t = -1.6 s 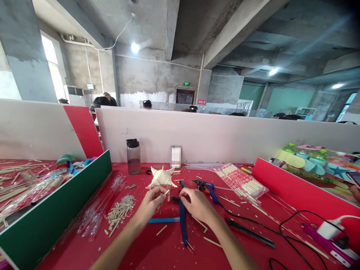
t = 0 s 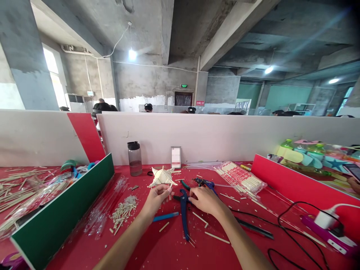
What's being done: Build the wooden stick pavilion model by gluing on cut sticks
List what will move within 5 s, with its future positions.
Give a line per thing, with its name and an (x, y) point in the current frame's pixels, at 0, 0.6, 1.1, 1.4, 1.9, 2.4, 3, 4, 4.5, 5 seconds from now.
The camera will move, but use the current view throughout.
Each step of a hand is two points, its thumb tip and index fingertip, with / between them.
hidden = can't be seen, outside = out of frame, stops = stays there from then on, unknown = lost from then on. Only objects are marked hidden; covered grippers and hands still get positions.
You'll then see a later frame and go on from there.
light blue marker pen: (165, 217) (165, 217) (165, 217) (165, 217) (166, 219) (172, 240) (165, 220) (160, 222) (180, 191) (190, 185)
right hand: (190, 198)/(191, 198) (189, 203)/(192, 197) (178, 214)/(188, 194) (183, 213)/(188, 195) (170, 222)/(169, 218) (173, 239)/(169, 228) (172, 220)/(170, 220) (165, 221)/(165, 222) (176, 200)/(176, 202) (183, 184)/(182, 184)

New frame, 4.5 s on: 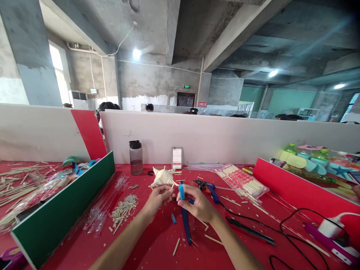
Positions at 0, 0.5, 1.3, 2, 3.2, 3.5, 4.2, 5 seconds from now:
short wooden stick: (172, 187) (172, 188) (172, 187) (172, 187) (172, 187) (172, 187) (173, 188) (175, 207)
light blue marker pen: (182, 192) (192, 186) (185, 190) (184, 190) (185, 191) (184, 191) (188, 190) (190, 189)
left hand: (175, 189)/(172, 193) (176, 189)/(173, 193) (175, 188)/(174, 193) (175, 188)/(174, 193) (175, 188)/(173, 193) (175, 187)/(173, 193) (176, 189)/(173, 193) (178, 207)/(174, 213)
right hand: (177, 201)/(177, 203) (184, 185)/(184, 185) (180, 189)/(177, 186) (180, 190)/(175, 186) (179, 190)/(176, 187) (179, 190)/(175, 186) (182, 188)/(180, 186) (186, 191)/(187, 196)

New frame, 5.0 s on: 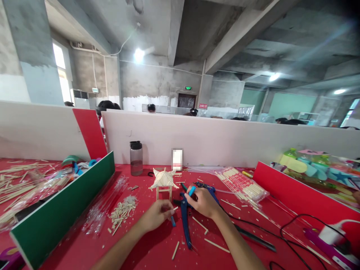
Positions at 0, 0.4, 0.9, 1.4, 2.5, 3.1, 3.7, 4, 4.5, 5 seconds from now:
short wooden stick: (175, 209) (177, 214) (178, 215) (173, 199) (172, 196) (174, 197) (171, 195) stops
light blue marker pen: (191, 192) (190, 194) (189, 195) (190, 195) (189, 196) (187, 197) (181, 204) (178, 205) (177, 209) (166, 229)
translucent blue pen cap: (173, 221) (174, 223) (176, 226) (174, 209) (176, 205) (178, 204) (178, 217) (177, 218) (176, 220) hidden
left hand: (178, 210)/(173, 215) (181, 214)/(174, 220) (182, 217)/(176, 222) (176, 202)/(171, 208) (175, 198)/(172, 202) (177, 200)/(173, 204) (174, 197)/(170, 202) (174, 197)/(170, 202) (173, 196)/(170, 201) (172, 196)/(168, 199)
right hand: (186, 194)/(187, 199) (185, 195)/(187, 199) (185, 197)/(186, 201) (184, 200)/(183, 202) (186, 202)/(179, 201) (182, 204)/(179, 203) (178, 213)/(177, 213) (177, 214)/(177, 213) (176, 219)/(175, 218) (168, 239)/(165, 230)

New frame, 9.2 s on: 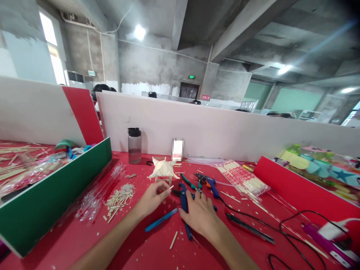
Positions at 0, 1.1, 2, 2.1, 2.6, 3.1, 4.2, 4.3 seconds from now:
dark blue cutting pliers: (183, 198) (198, 185) (186, 193) (186, 193) (185, 193) (184, 196) (180, 196) (180, 196)
left hand: (175, 189)/(171, 195) (175, 192)/(173, 190) (172, 186)/(170, 182) (172, 186)/(170, 182) (172, 187)/(169, 183) (175, 190)/(172, 184) (172, 191)/(170, 188) (171, 190)/(171, 188)
right hand: (181, 209)/(187, 193) (202, 185)/(197, 189) (191, 201)/(185, 195) (190, 202)/(184, 196) (191, 201)/(185, 196) (187, 202)/(183, 197) (183, 201)/(188, 204) (183, 200)/(187, 204)

